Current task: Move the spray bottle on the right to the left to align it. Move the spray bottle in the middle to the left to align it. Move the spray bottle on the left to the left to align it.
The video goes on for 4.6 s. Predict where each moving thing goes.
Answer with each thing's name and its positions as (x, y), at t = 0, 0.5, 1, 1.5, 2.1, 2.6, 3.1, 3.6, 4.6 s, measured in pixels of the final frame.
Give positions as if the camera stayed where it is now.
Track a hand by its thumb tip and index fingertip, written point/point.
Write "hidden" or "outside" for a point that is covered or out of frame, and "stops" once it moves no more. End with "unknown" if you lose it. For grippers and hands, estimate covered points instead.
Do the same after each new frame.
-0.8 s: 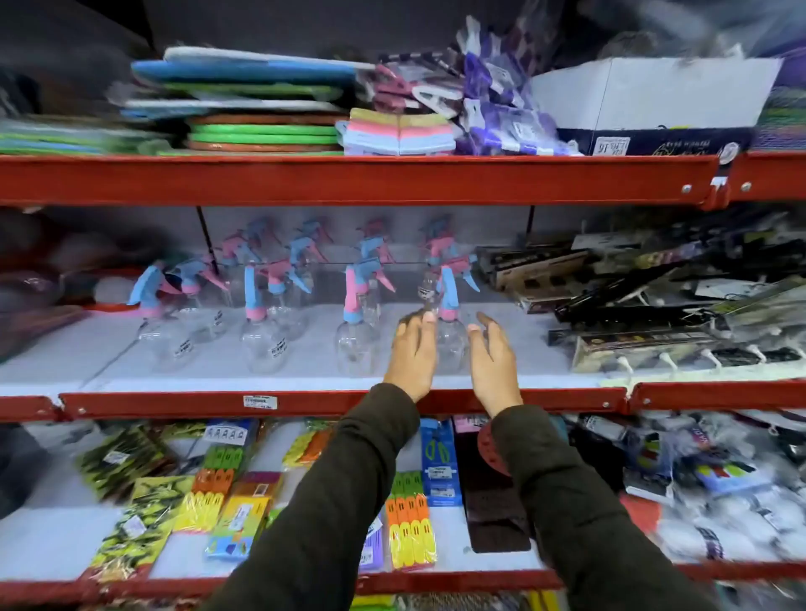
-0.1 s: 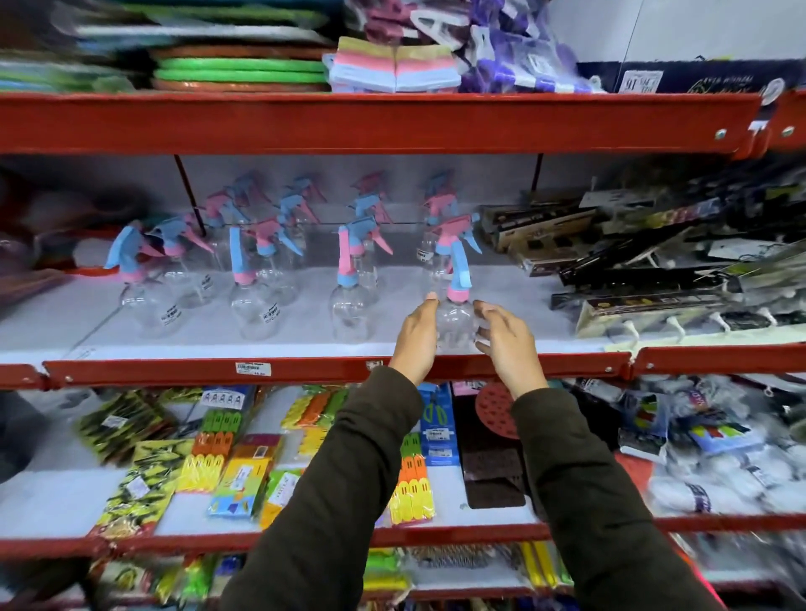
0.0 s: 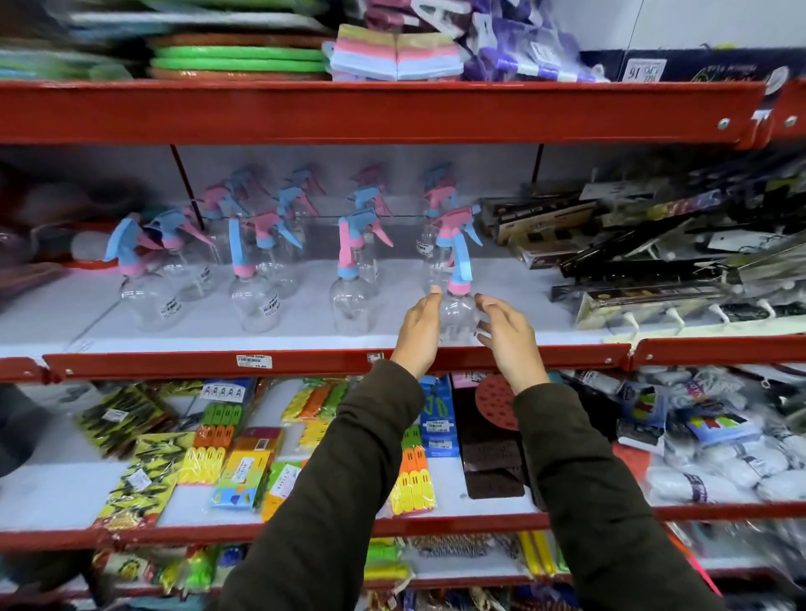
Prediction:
clear spray bottle with pink head and blue collar: (350, 287) (350, 287) (350, 297) stops
clear spray bottle with blue head and pink collar: (249, 285) (249, 285) (249, 285) (249, 285) (244, 283) (238, 303) stops
clear spray bottle with blue head and pink collar: (144, 282) (144, 282) (144, 282) (144, 282) (144, 282) (144, 282) (144, 282) (135, 290) (114, 304)
left hand: (441, 287)/(458, 293) (322, 296)/(320, 281) (317, 280)/(348, 288) (290, 290)/(301, 280) (208, 267)/(239, 276) (191, 288)/(223, 287) (80, 283)/(101, 274) (83, 272)/(125, 284) (59, 290)/(113, 296)
right hand: (486, 305)/(467, 297) (405, 305)/(392, 295) (372, 292)/(359, 286) (356, 304)/(348, 290) (257, 286)/(253, 280) (245, 305)/(251, 291) (156, 302)/(155, 288) (144, 290)/(146, 289) (115, 307)/(120, 300)

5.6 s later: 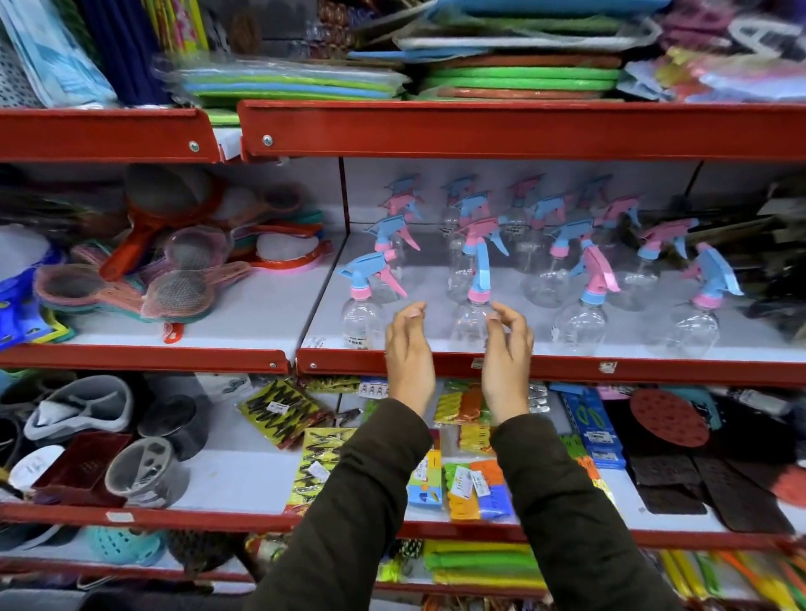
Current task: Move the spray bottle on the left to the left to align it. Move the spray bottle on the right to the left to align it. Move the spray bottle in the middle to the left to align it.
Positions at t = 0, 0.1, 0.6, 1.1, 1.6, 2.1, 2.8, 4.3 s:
left hand: (412, 317)/(429, 306) (440, 312)/(446, 301) (466, 290)/(474, 302) (461, 302)/(461, 298) (475, 311)/(476, 304) (587, 321)/(572, 310) (579, 312)/(570, 305) (709, 311)/(677, 303)
right hand: (491, 319)/(490, 306) (496, 308)/(495, 295) (512, 318)/(495, 311) (509, 316)/(496, 306) (548, 325)/(538, 313) (618, 313)/(601, 303) (622, 320)/(606, 308) (745, 330)/(723, 320)

